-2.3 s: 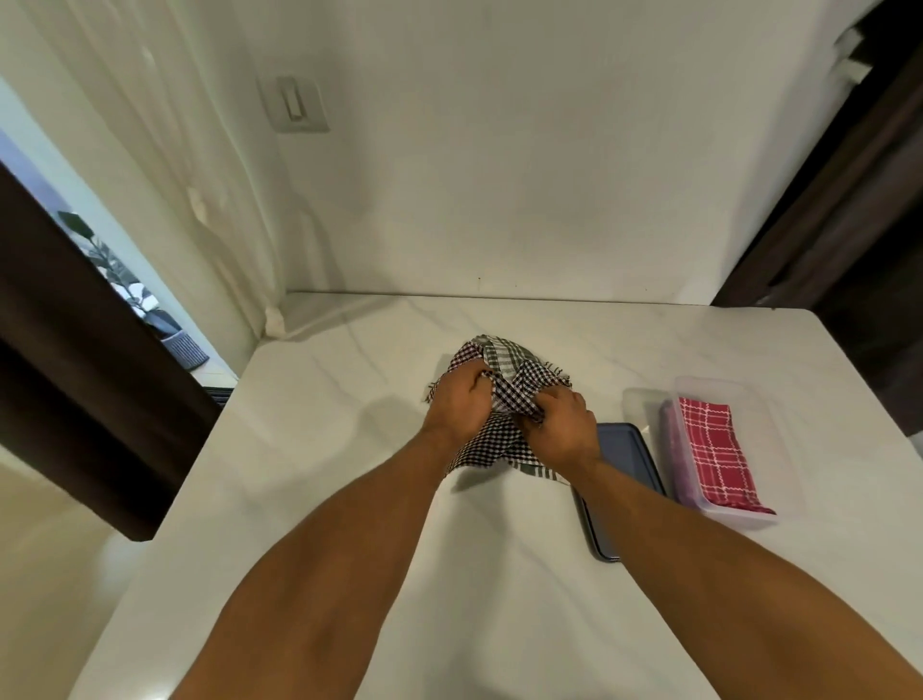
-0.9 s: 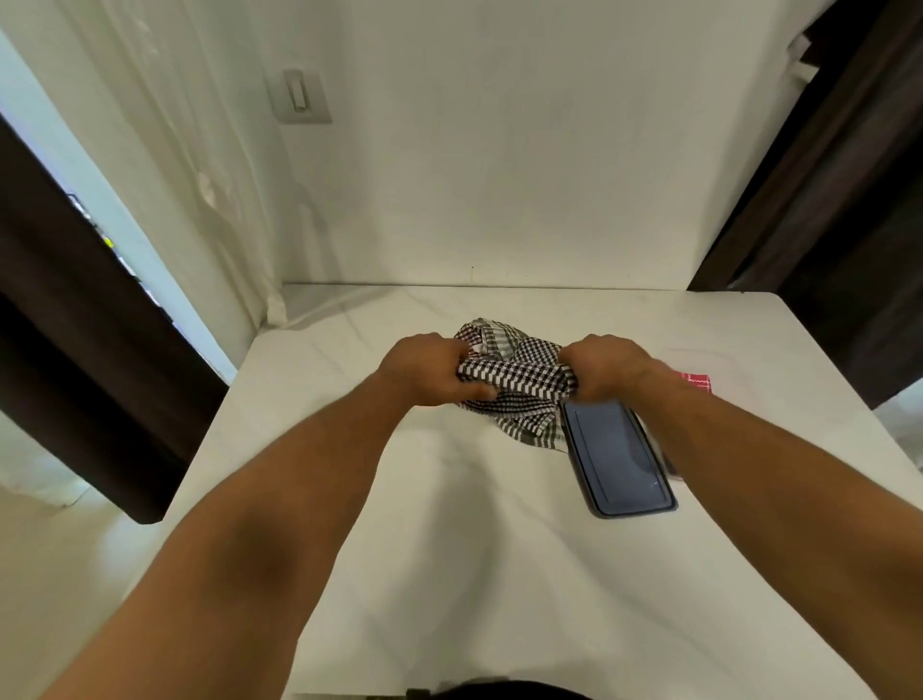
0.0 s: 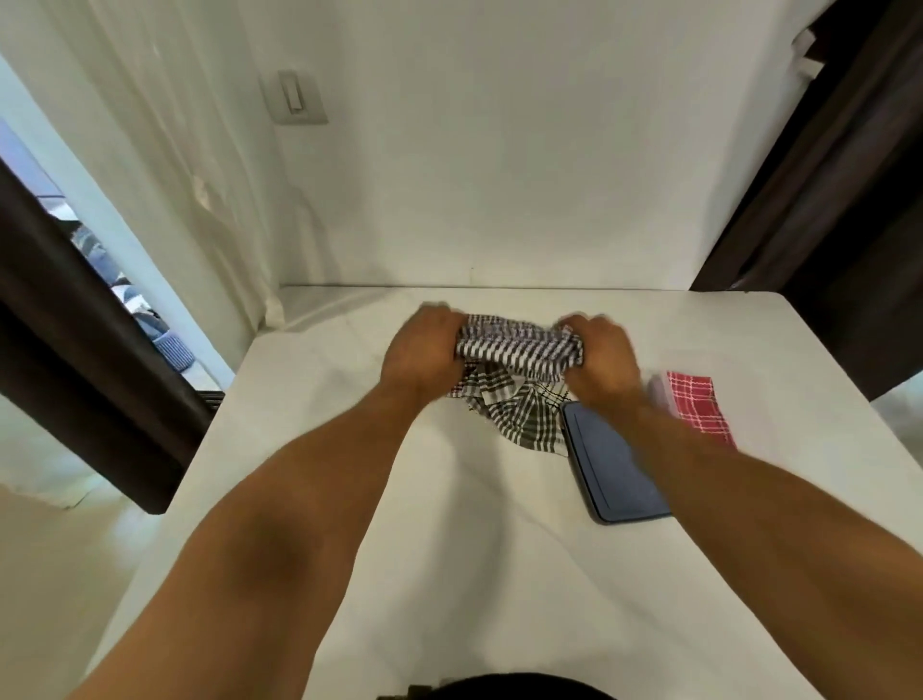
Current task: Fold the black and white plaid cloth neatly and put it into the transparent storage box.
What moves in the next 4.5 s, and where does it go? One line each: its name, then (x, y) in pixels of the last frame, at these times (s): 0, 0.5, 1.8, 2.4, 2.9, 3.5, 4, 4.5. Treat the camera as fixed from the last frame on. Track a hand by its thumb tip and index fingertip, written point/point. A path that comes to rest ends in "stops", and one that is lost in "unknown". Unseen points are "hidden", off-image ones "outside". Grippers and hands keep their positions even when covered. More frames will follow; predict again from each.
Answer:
black and white plaid cloth: (516, 348) (492, 474) (495, 522) (489, 513) (483, 507) (480, 508) (479, 511) (467, 449)
left hand: (457, 349)/(462, 329) (437, 542)/(432, 526) (414, 468)/(425, 469) (398, 448)/(406, 446) (398, 454)/(402, 443) (396, 447)/(398, 449) (410, 448)/(409, 452) (387, 401)/(394, 400)
right hand: (561, 354)/(557, 336) (548, 544)/(524, 533) (553, 459)/(554, 473) (555, 439)/(555, 445) (540, 438)/(535, 425) (534, 443)/(527, 437) (532, 440)/(525, 443) (534, 392)/(523, 395)

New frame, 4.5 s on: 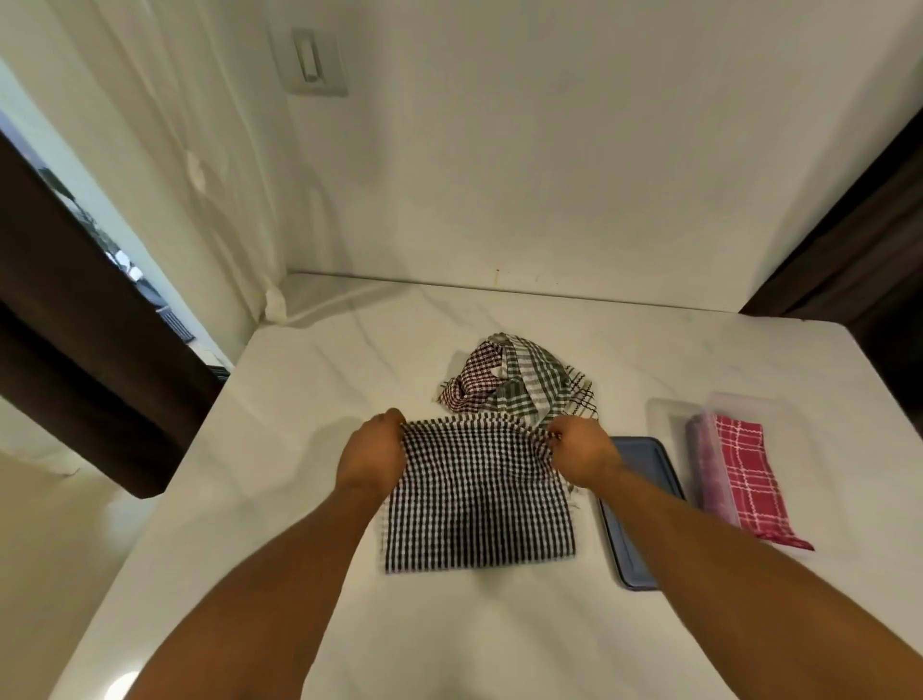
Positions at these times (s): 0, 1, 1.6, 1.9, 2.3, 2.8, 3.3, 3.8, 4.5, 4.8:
black and white plaid cloth: (480, 494) (497, 550) (487, 571) (484, 555) (478, 537) (478, 526) (477, 525) (478, 529) (500, 555) (500, 556)
left hand: (394, 432)/(402, 428) (411, 615)/(412, 607) (402, 571)/(406, 561) (406, 530)/(397, 526) (399, 508)/(391, 500) (402, 485)/(397, 486) (391, 496)/(401, 482) (394, 507)/(400, 496) (411, 544)/(397, 524) (415, 536)/(402, 515)
right hand: (561, 434)/(548, 435) (590, 619)/(583, 601) (580, 590)/(576, 578) (573, 536)/(573, 526) (562, 511)/(567, 505) (563, 491)/(565, 490) (554, 487)/(551, 479) (551, 492)/(541, 482) (563, 530)/(577, 525) (577, 526)/(579, 522)

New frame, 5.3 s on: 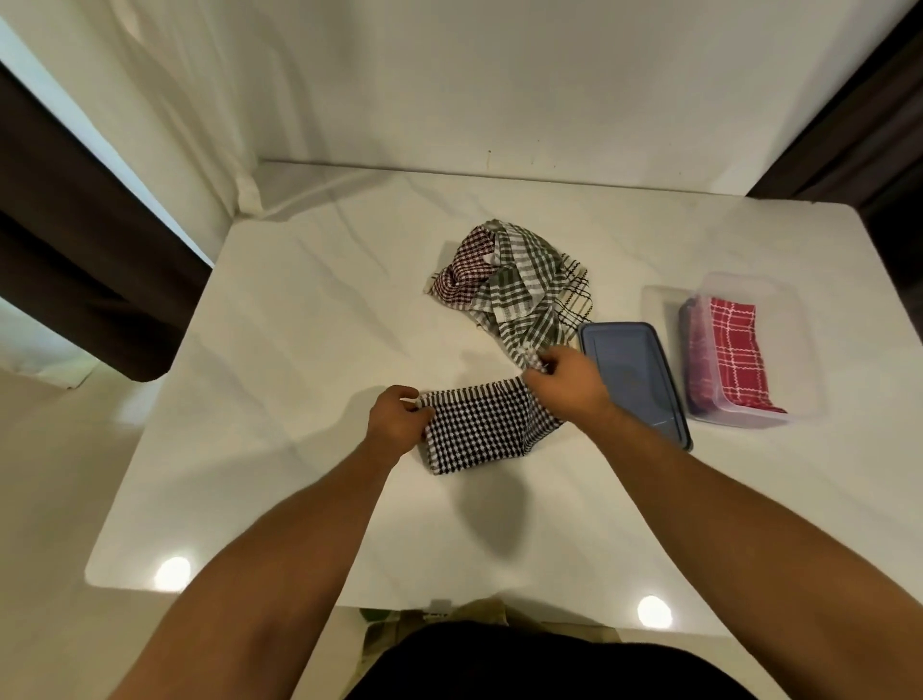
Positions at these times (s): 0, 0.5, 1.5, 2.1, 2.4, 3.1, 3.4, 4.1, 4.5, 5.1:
black and white plaid cloth: (487, 421) (450, 423) (501, 374) (512, 378) (531, 374) (565, 353) (644, 344) (795, 330) (785, 317) (769, 323)
left hand: (431, 414)/(417, 400) (438, 404)/(446, 401) (476, 374)/(480, 365) (498, 345)/(494, 350) (515, 352)/(514, 363) (554, 344)/(542, 338) (622, 358)/(611, 334) (739, 337)/(746, 317) (750, 330)/(744, 320) (730, 333)/(728, 320)
right hand: (527, 372)/(533, 371) (452, 405)/(456, 399) (544, 366)/(521, 379) (523, 370)/(522, 367) (543, 365)/(542, 361) (584, 356)/(577, 348) (651, 356)/(648, 340) (816, 343)/(826, 318) (801, 343)/(779, 326) (761, 338)/(757, 309)

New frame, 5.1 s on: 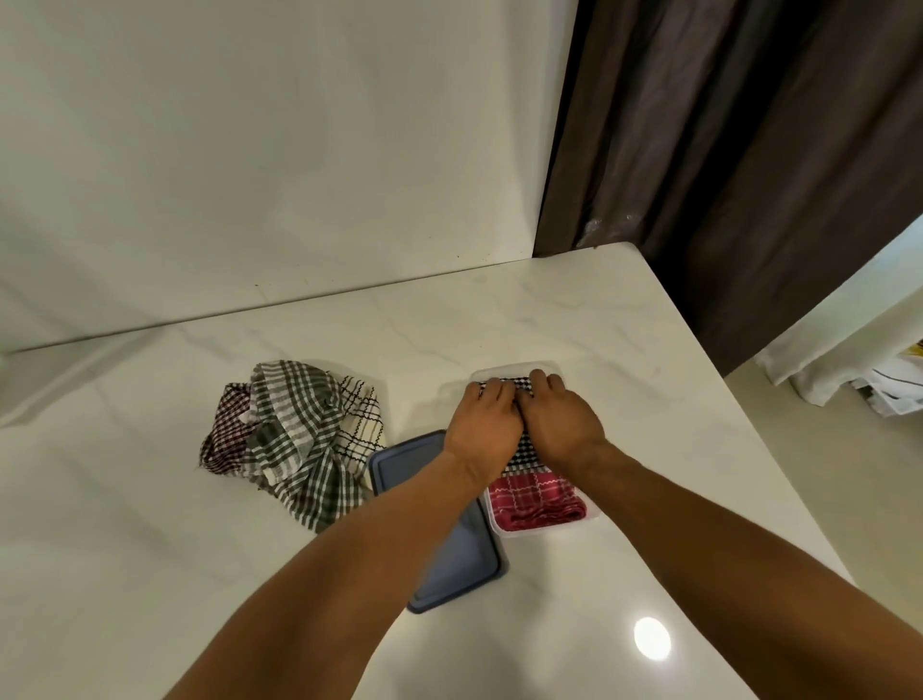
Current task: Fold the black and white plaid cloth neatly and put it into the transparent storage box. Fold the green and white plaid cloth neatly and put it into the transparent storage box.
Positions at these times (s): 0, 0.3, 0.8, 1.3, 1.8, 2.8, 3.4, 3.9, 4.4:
green and white plaid cloth: (301, 440) (301, 440) (301, 440) (290, 426) (304, 428) (180, 488) (176, 527) (195, 493) (199, 435)
left hand: (498, 439)/(497, 422) (503, 452)/(500, 407) (506, 450)/(504, 410) (353, 454)/(337, 422) (291, 452)/(290, 439) (29, 464)/(53, 447) (77, 485)/(94, 456) (49, 544)/(34, 520) outside
right hand: (536, 431)/(528, 398) (529, 458)/(513, 395) (521, 451)/(515, 406) (422, 438)/(413, 423) (345, 489)/(340, 485) (160, 455)/(151, 435) (130, 494)/(134, 487) (175, 433)/(213, 444) (273, 411)/(277, 384)

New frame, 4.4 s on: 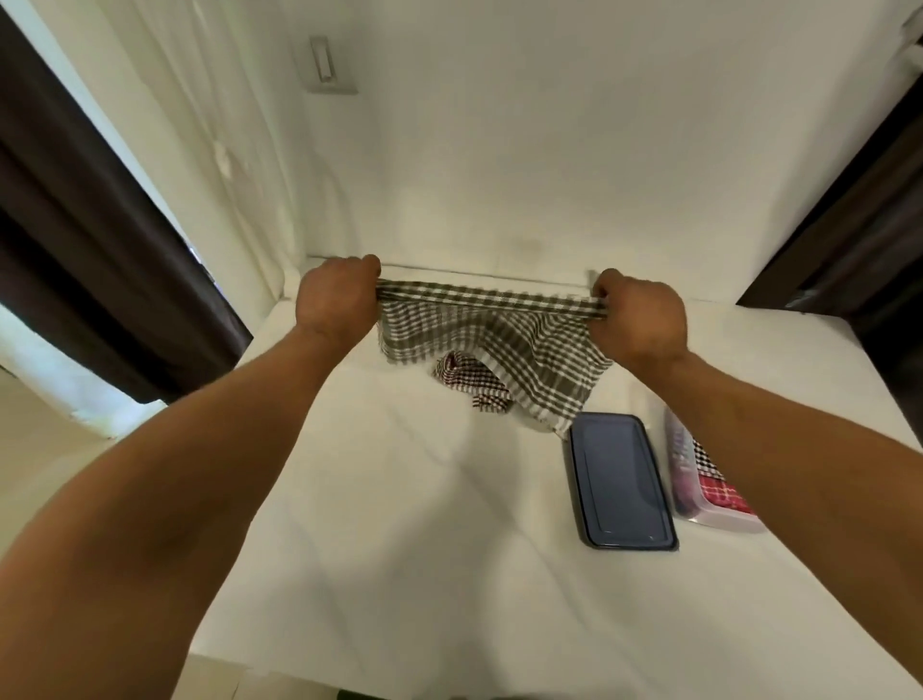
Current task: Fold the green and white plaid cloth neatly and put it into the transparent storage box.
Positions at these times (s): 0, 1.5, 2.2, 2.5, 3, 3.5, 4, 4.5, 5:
green and white plaid cloth: (498, 335) (437, 508) (430, 503) (432, 504) (433, 503) (457, 457) (463, 411) (478, 404) (471, 409)
left hand: (360, 296)/(368, 283) (301, 504)/(305, 472) (294, 458)/(294, 452) (291, 464)/(296, 453) (293, 456)/(296, 450) (296, 417)/(298, 413) (271, 388)/(275, 389) (276, 369)/(293, 367) (285, 363)/(292, 364)
right hand: (590, 327)/(597, 309) (589, 469)/(589, 467) (586, 457)/(571, 446) (583, 462)/(564, 452) (578, 455)/(568, 439) (617, 429)/(622, 421) (641, 403)/(635, 400) (666, 380)/(662, 375) (666, 379)/(653, 370)

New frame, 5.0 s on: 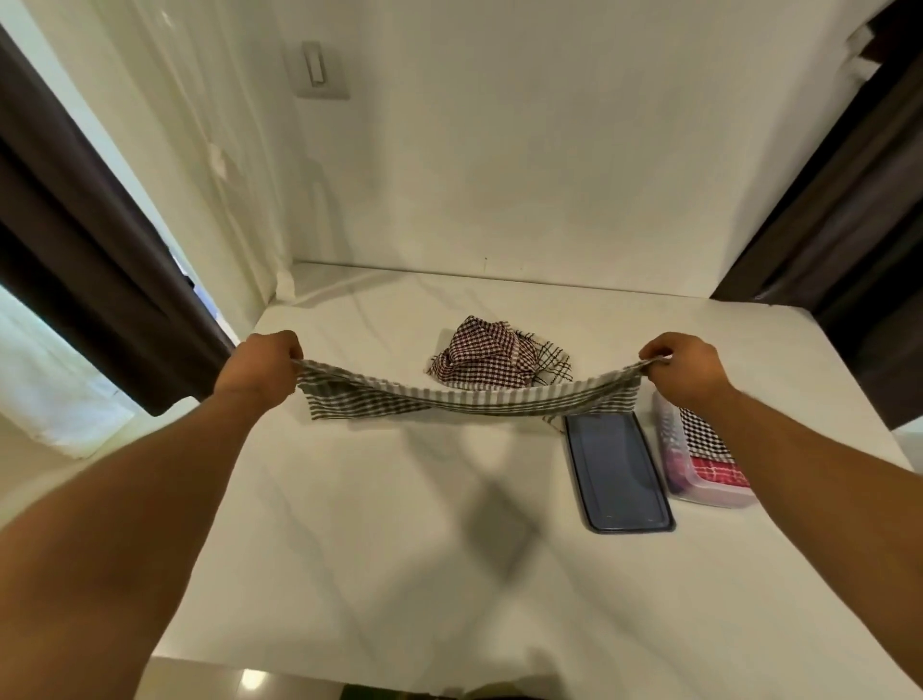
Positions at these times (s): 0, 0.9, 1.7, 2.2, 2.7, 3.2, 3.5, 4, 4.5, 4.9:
green and white plaid cloth: (473, 400) (483, 490) (434, 506) (412, 502) (378, 516) (395, 520) (401, 527) (426, 498) (481, 389) (499, 403)
left hand: (288, 361)/(294, 361) (318, 538)/(323, 527) (388, 463)/(395, 495) (362, 486)/(360, 484) (318, 494)/(319, 499) (319, 491)/(322, 484) (341, 485)/(340, 479) (370, 447)/(362, 452) (409, 363)/(415, 364) (420, 360)/(423, 361)
right hand: (656, 364)/(643, 356) (649, 489)/(645, 485) (472, 458)/(461, 443) (364, 547)/(348, 543) (375, 506)/(375, 496) (453, 466)/(449, 444) (464, 475)/(467, 469) (497, 449)/(493, 439) (563, 385)/(553, 390) (590, 365)/(577, 374)

